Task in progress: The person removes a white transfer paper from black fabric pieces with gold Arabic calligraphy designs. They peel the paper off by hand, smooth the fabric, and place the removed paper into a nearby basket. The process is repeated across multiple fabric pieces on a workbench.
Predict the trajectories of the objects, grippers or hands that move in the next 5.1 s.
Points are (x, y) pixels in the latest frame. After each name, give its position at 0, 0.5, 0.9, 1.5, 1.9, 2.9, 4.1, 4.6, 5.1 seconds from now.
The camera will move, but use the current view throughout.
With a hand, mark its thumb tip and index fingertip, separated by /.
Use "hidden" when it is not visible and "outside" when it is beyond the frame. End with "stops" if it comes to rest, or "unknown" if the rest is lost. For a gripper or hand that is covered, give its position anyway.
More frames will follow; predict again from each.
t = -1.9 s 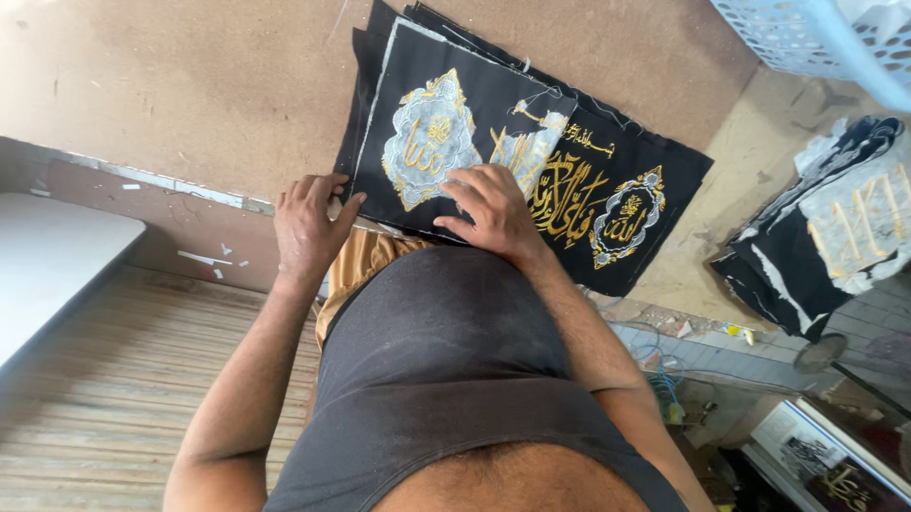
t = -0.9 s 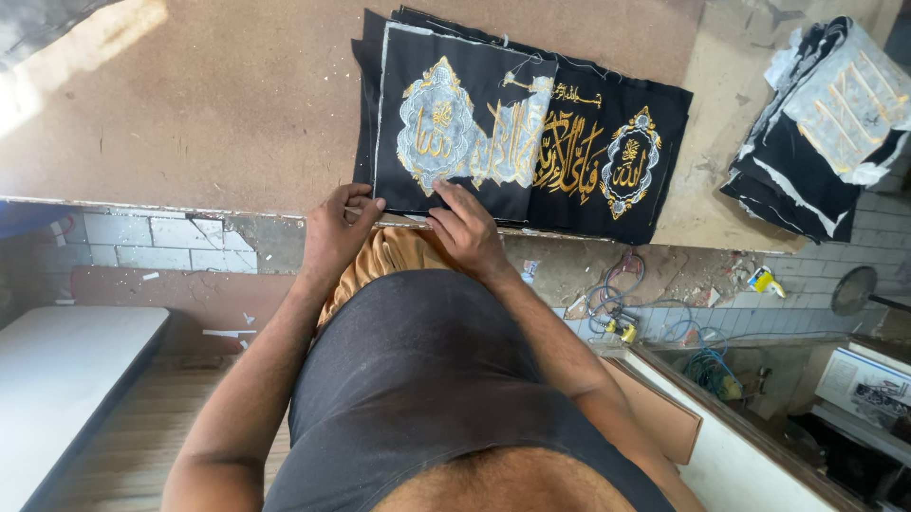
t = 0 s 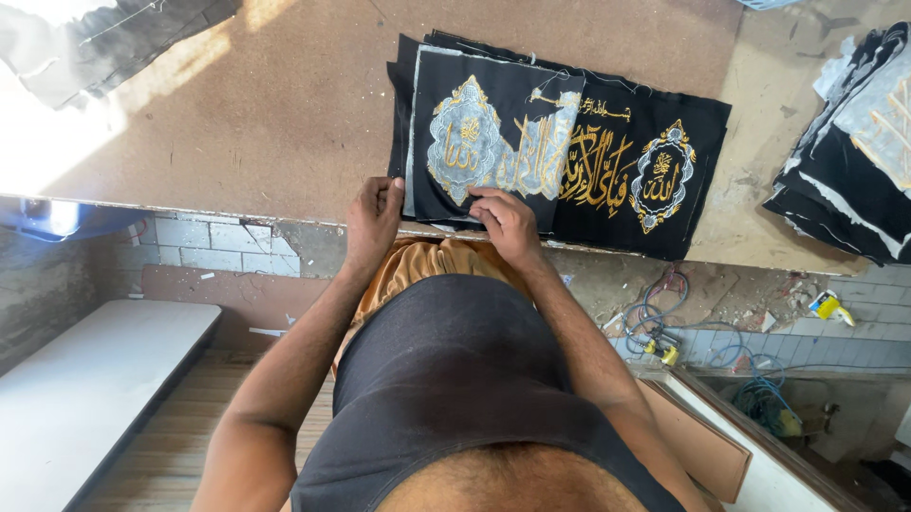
black fabric panel with gold calligraphy: (491, 139) (504, 133) (654, 167) (653, 166) (639, 174) (666, 153) stops
white transfer paper sheet: hidden (423, 131) (423, 131) (423, 131) (423, 131) (509, 148) (507, 147) (502, 144) (499, 135)
left hand: (401, 183)/(397, 190) (505, 173)/(477, 139) (630, 202)/(627, 168) (543, 189)/(535, 142) (488, 183)/(496, 156) (432, 194)/(438, 156) (457, 205)/(424, 146) (459, 207)/(443, 157) (494, 216)/(486, 175)
right hand: (478, 208)/(477, 205) (525, 200)/(520, 180) (711, 161)/(711, 152) (754, 187)/(785, 155) (696, 233)/(706, 222) (475, 198)/(478, 190) (447, 183)/(466, 177) (496, 173)/(524, 152) (529, 180)/(538, 180)

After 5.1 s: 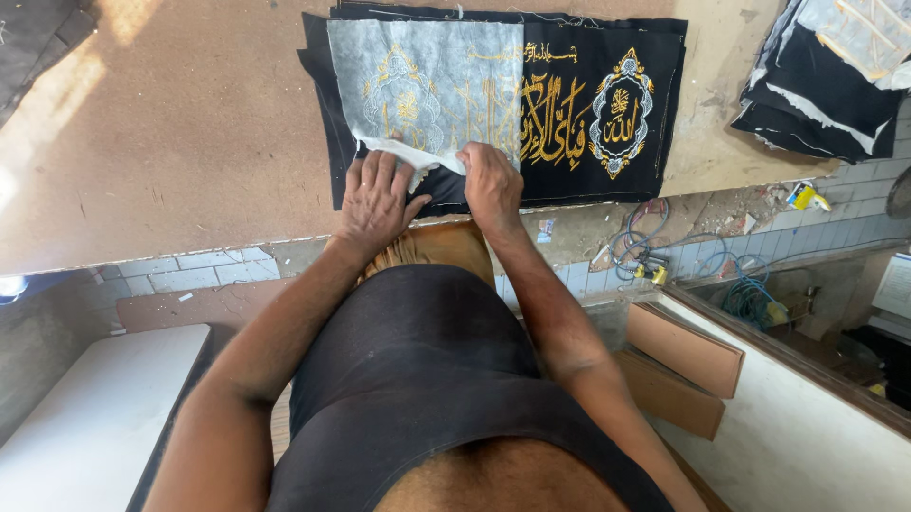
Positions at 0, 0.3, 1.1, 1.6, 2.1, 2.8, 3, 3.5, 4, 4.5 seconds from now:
white transfer paper sheet: (430, 97) (432, 103) (434, 88) (440, 62) (441, 71) (434, 52) (451, 51) (430, 20) outside (469, 39)
left hand: (428, 200)/(408, 156) (429, 198)/(406, 139) (441, 186)/(426, 116) (433, 173)/(408, 149) (428, 201)/(406, 173) (420, 187)/(394, 164) (423, 187)/(395, 166) (422, 180)/(394, 158) (427, 136)/(398, 123) (458, 91)/(388, 7)
right hand: (455, 154)/(464, 153) (449, 166)/(463, 161) (561, 180)/(568, 175) (536, 121)/(563, 112) (357, 110)/(371, 94) (348, 33)/(355, 1) (365, 61)/(377, 44) outside outside (425, 50)/(441, 23)

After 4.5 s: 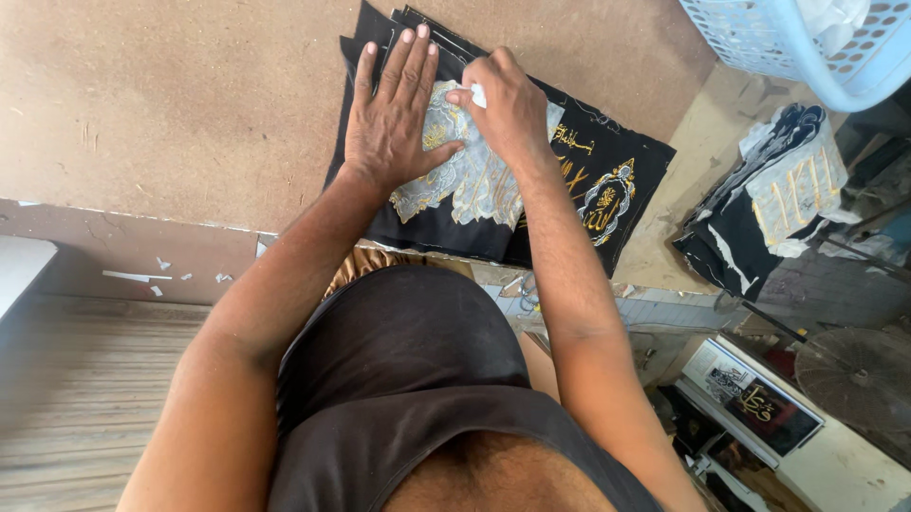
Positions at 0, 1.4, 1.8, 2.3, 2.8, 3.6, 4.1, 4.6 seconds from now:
black fabric panel with gold calligraphy: (467, 159) (467, 159) (467, 159) (467, 159) (467, 159) (467, 159) (382, 155) (316, 170)
white transfer paper sheet: (481, 97) (541, 99) (663, 126) (501, 147) hidden hidden hidden hidden
left hand: (463, 147)/(428, 47) (485, 170)/(456, 53) (489, 171)/(461, 55) (492, 170)/(462, 47) (478, 158)/(450, 49) (342, 185)/(326, 184) (291, 218)/(272, 227) (228, 223)/(220, 223)
right hand: (447, 100)/(470, 84) (518, 119)/(558, 99) (663, 125)/(674, 125) (481, 146)/(501, 122) outside (475, 185)/(479, 161) (442, 234)/(446, 220) (248, 255)/(248, 234)

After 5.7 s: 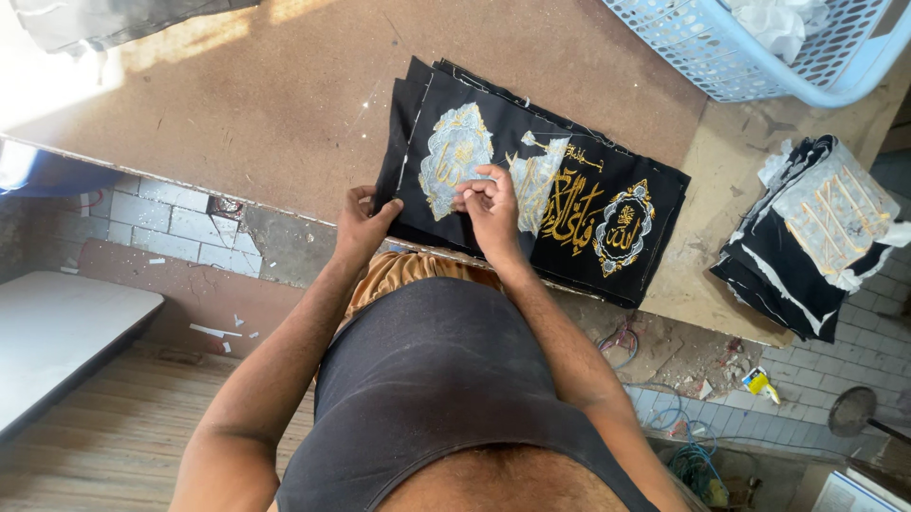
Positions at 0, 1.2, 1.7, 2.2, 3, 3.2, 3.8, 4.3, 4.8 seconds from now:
black fabric panel with gold calligraphy: (477, 164) (543, 193) (530, 186) (540, 204) (536, 194) (550, 190) (556, 184) (562, 179) hidden
stack of black embroidered fabric: (530, 185) (530, 185) (530, 185) (542, 208) (544, 196) (556, 192) (561, 185) (566, 181) (504, 153)
left hand: (394, 207)/(374, 193) (520, 206)/(515, 174) (585, 197)/(584, 163) (477, 125)/(461, 126) (502, 202)/(500, 158) (490, 209)/(482, 160) (483, 210)/(479, 162) (482, 211)/(480, 161) (450, 136)/(449, 142)
right hand: (469, 191)/(476, 175) (692, 261)/(688, 256) (697, 272)/(696, 271) (704, 242)/(718, 242) (673, 243)/(690, 253) (678, 241)/(692, 240) (666, 244)/(688, 243) (680, 241)/(699, 237) (550, 193)/(580, 157)

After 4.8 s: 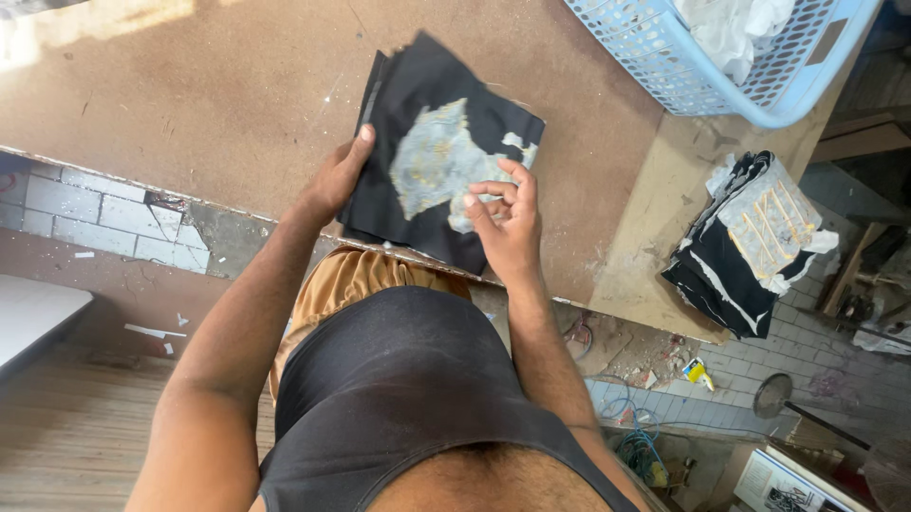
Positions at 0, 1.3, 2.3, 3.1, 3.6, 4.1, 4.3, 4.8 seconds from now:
stack of black embroidered fabric: (441, 159) (505, 182) (518, 176) stops
left hand: (377, 138)/(381, 144) (385, 164)/(382, 155) (453, 209)/(464, 179) (454, 229)/(458, 175) (456, 227)/(456, 178) (459, 232)/(466, 219) (462, 233)/(469, 216) (477, 231)/(479, 211)
right hand: (476, 203)/(507, 170) (559, 259)/(552, 239) (484, 235)/(489, 233) (465, 229)/(471, 227) (497, 220)/(516, 210) (477, 231)/(495, 214) (490, 224)/(498, 215) (508, 220)/(531, 210)

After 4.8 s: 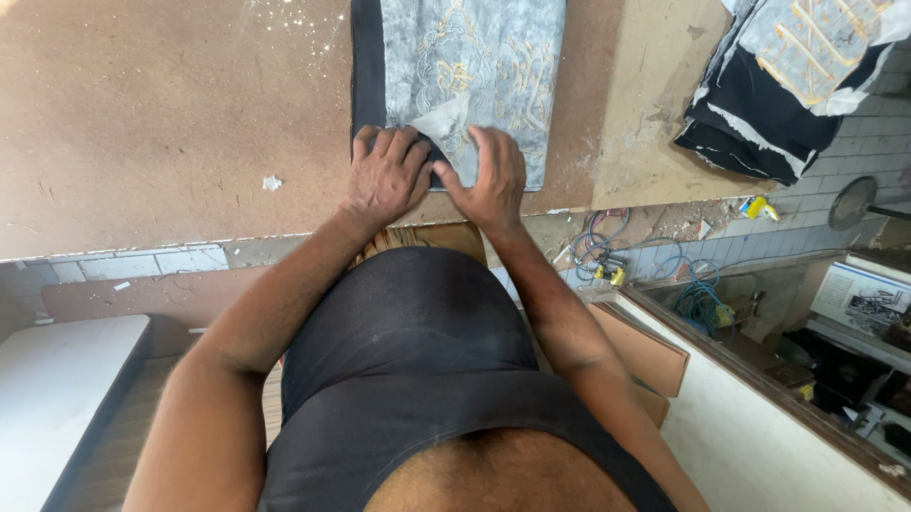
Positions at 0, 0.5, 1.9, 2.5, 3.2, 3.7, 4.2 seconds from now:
white transfer paper sheet: (470, 85) (504, 72) (494, 53) (488, 49) (478, 40) (484, 26) (474, 26)
left hand: (429, 170)/(423, 146) (451, 154)/(443, 123) (468, 136)/(444, 113) (462, 138)/(434, 117) (453, 138)/(426, 115) (422, 161)/(415, 144) (425, 163)/(422, 138)
right hand: (454, 151)/(479, 130) (558, 85)/(564, 86) (571, 154)/(582, 138) (551, 166)/(561, 144) outside (434, 130)/(431, 71) (433, 80)/(429, 68)

